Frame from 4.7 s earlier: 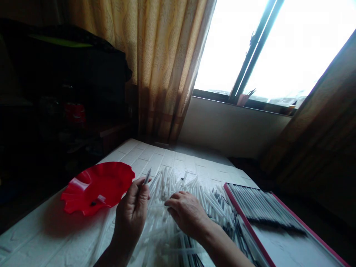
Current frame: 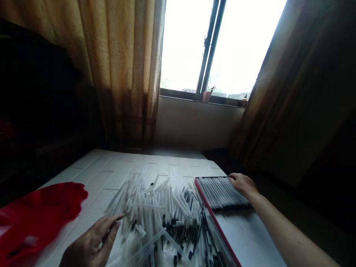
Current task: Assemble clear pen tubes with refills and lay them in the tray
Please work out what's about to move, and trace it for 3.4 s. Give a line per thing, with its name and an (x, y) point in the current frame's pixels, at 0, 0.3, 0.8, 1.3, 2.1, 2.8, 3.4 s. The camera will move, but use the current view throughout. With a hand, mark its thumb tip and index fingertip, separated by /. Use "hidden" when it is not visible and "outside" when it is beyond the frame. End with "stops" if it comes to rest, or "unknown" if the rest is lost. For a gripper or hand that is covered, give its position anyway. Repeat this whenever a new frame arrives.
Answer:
clear pen tube: (108, 231) (92, 224) (105, 230) (146, 261) (94, 221) (94, 225) (103, 226)
left hand: (116, 227)/(119, 215) (101, 214)/(107, 209) (112, 222)/(119, 217) (139, 263)/(146, 257) (97, 218)/(106, 217) (98, 218)/(106, 215) (110, 225)/(114, 218)
right hand: (226, 179)/(228, 178) (195, 180)/(192, 182) (163, 212)/(161, 214) (158, 256)/(153, 258) (142, 228)/(143, 230) (132, 224)/(132, 230) (173, 227)/(169, 233)

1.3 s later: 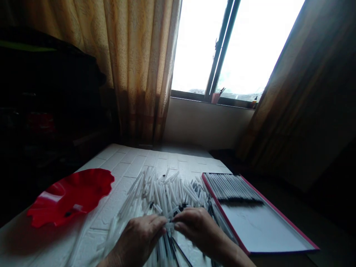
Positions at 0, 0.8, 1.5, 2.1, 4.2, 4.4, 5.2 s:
clear pen tube: (166, 225) (127, 193) (128, 196) (134, 198) (187, 257) (182, 242) (182, 241)
left hand: (162, 224)/(166, 223) (131, 190)/(134, 192) (132, 190)/(134, 191) (140, 196)/(139, 194) (181, 257)/(184, 258) (176, 245)/(180, 249) (177, 247)/(179, 253)
right hand: (175, 222)/(171, 224) (159, 206)/(159, 209) (151, 202)/(151, 207) (185, 206)/(182, 210) (198, 266)/(188, 257) (201, 240)/(189, 233) (203, 241)/(198, 244)

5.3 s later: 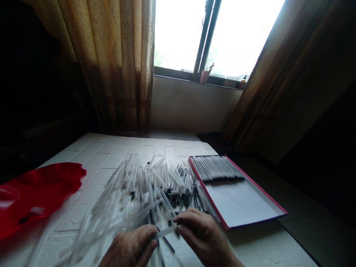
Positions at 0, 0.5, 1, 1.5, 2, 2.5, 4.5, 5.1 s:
clear pen tube: (161, 234) (161, 236) (161, 238) (163, 240) (159, 235) (158, 234) (156, 223) (123, 209)
small black pen cap: (177, 226) (175, 231) (174, 233) (173, 231) (172, 230) (173, 228) (180, 215) hidden
left hand: (155, 242)/(159, 244) (155, 244)/(160, 245) (154, 245)/(159, 244) (156, 246)/(156, 248) (154, 241)/(155, 246) (153, 240)/(154, 244) (149, 230)/(150, 230) (123, 202)/(130, 204)
right hand: (180, 228)/(174, 228) (179, 234)/(168, 229) (174, 234)/(169, 232) (177, 228)/(181, 248) (177, 230)/(175, 233) (178, 234)/(173, 228) (185, 214)/(179, 215) (175, 242)/(173, 245)

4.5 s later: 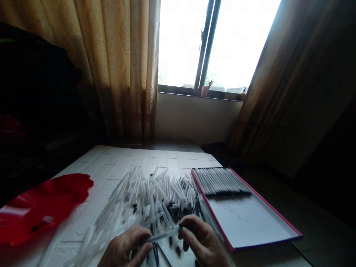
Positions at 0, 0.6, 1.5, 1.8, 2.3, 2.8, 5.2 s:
clear pen tube: (157, 237) (126, 220) (135, 217) (149, 220) (150, 226) (154, 240) (240, 183)
left hand: (150, 245)/(151, 245) (126, 212)/(132, 216) (139, 222)/(145, 211) (144, 231)/(154, 217) (145, 236)/(155, 226) (148, 248)/(152, 253) (133, 219)/(135, 207)
right hand: (185, 228)/(180, 230) (176, 260)/(174, 264) (157, 214)/(155, 212) (156, 221)/(157, 220) (155, 230)/(153, 227) (153, 240)/(155, 251) (236, 181)/(235, 180)

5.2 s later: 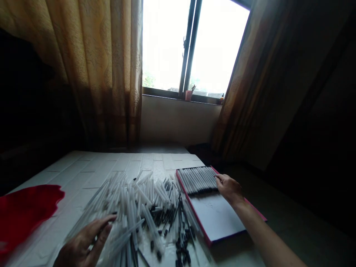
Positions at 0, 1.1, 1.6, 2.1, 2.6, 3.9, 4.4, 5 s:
clear pen tube: hidden hidden (95, 230) (98, 228) (118, 251) (107, 266) outside (111, 261)
black ink refill: hidden (146, 266) (146, 266) outside outside (142, 239) (143, 241) (120, 257)
left hand: (109, 229)/(113, 216) (111, 238)/(112, 238) (107, 229)/(107, 227) (99, 232)/(107, 224) (120, 251)/(134, 236) outside/(124, 252) outside/(128, 259) outside/(117, 266)
right hand: (215, 178)/(214, 177) (176, 212)/(171, 208) (175, 217)/(170, 212) outside outside (160, 213)/(162, 230) (156, 214)/(161, 231) (121, 266)/(123, 228)

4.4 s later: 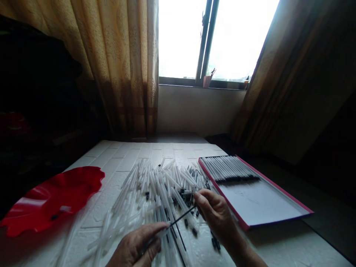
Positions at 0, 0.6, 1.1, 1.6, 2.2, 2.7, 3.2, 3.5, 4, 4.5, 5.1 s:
clear pen tube: (156, 237) (156, 228) (136, 211) (148, 224) (150, 229) (139, 226) (141, 226) (143, 231) (149, 232) stops
black ink refill: (182, 215) (162, 226) hidden hidden hidden hidden hidden hidden hidden hidden hidden
small black pen cap: hidden hidden hidden hidden hidden hidden (188, 224) (186, 218) (168, 223) (165, 226) (163, 227)
left hand: (158, 242)/(171, 229) (155, 233)/(161, 234) (140, 211)/(143, 207) (151, 230)/(158, 221) (153, 234)/(161, 223) (146, 226)/(152, 218) (147, 225)/(152, 217) (150, 230)/(157, 223) (152, 237)/(160, 228) (153, 237)/(162, 229) (153, 238)/(164, 229)
right hand: (194, 192)/(198, 208) (165, 234)/(160, 203) (160, 206)/(157, 200) (174, 218)/(166, 216) (172, 225)/(163, 224) (182, 216)/(174, 214) (195, 226)/(187, 227) (189, 221)/(185, 223) (173, 226)/(165, 224) (170, 230)/(167, 232) (166, 227)/(165, 234)

